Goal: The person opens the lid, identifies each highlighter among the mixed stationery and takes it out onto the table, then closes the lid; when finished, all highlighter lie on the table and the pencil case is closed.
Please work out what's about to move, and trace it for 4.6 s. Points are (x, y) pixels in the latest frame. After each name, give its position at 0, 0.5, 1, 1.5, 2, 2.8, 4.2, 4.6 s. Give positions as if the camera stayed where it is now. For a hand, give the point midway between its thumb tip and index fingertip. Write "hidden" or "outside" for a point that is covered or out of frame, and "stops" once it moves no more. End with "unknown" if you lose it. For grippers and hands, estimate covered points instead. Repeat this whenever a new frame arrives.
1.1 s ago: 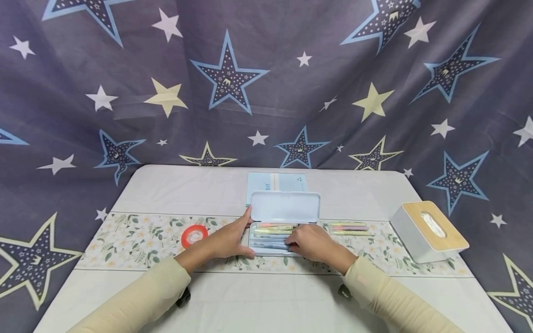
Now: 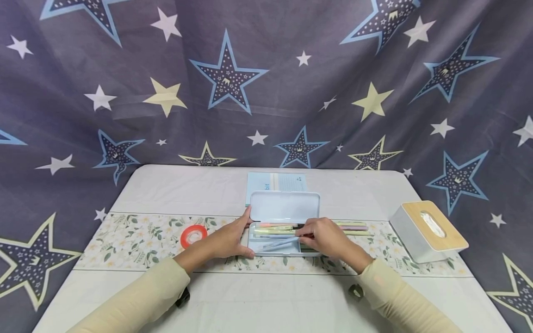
blue highlighter: (281, 242) (294, 235) (314, 226) (333, 221) (344, 220) stops
right hand: (291, 237) (304, 233) (321, 226) (340, 221) (352, 220) (354, 219) (354, 213) (344, 213)

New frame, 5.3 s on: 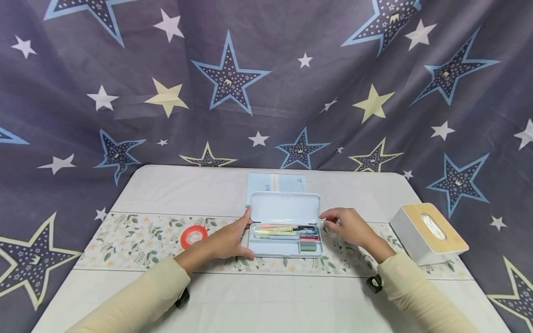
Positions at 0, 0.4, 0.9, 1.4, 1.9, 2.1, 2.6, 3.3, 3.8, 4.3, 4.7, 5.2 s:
right hand: (316, 219) (302, 221) (288, 223) (283, 227) (282, 229) (283, 228) (283, 228) (284, 228) (283, 229) (285, 226) (285, 226) (293, 224)

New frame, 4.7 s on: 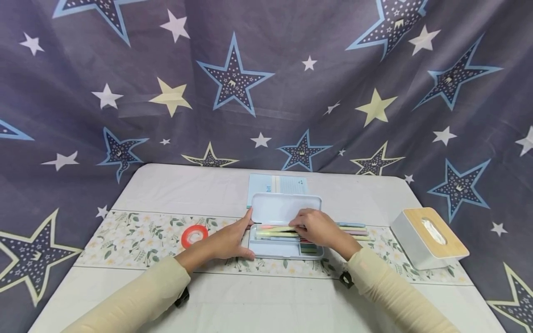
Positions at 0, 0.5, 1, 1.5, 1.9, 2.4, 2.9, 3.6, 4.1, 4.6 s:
yellow highlighter: (279, 229) (285, 228) (302, 226) (323, 228) (336, 233) (347, 238) (351, 241) (352, 241) stops
right hand: (287, 227) (294, 225) (313, 225) (331, 229) (344, 234) (357, 239) (361, 241) (362, 239) (356, 236) (336, 230)

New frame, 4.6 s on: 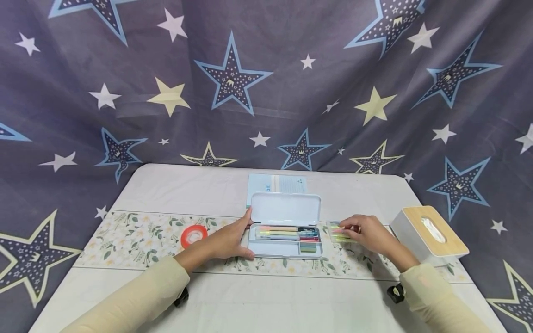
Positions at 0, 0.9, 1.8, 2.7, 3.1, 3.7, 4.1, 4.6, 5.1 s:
blue highlighter: (278, 238) (278, 238) (278, 238) (279, 238) (283, 236) (295, 234) (305, 232) (324, 236) (343, 240)
right hand: (335, 229) (298, 233) (287, 237) (289, 238) (293, 236) (308, 232) (318, 231) (333, 235) (352, 241)

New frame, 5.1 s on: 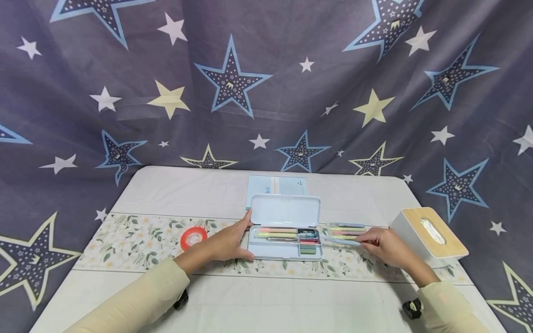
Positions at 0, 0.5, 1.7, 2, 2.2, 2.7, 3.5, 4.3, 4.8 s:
blue highlighter: (342, 241) (348, 246) (355, 246) stops
right hand: (351, 243) (359, 245) (349, 234) (332, 231) (322, 229) (298, 230) (284, 234) stops

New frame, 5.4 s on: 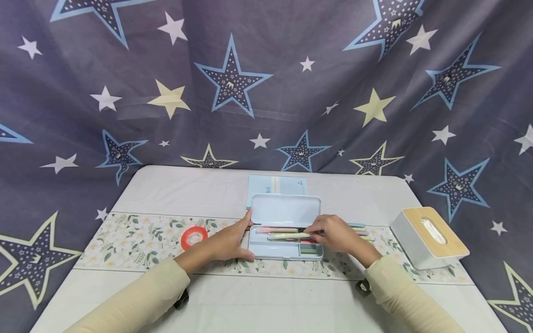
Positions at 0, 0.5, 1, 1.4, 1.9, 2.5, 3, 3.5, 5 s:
yellow highlighter: (291, 236) (306, 235) (327, 239) (341, 244) (351, 250) (355, 252) (354, 252) (354, 252) hidden
right hand: (302, 233) (317, 234) (335, 240) (350, 245) (359, 251) (364, 251) (364, 248) (350, 241) (289, 232)

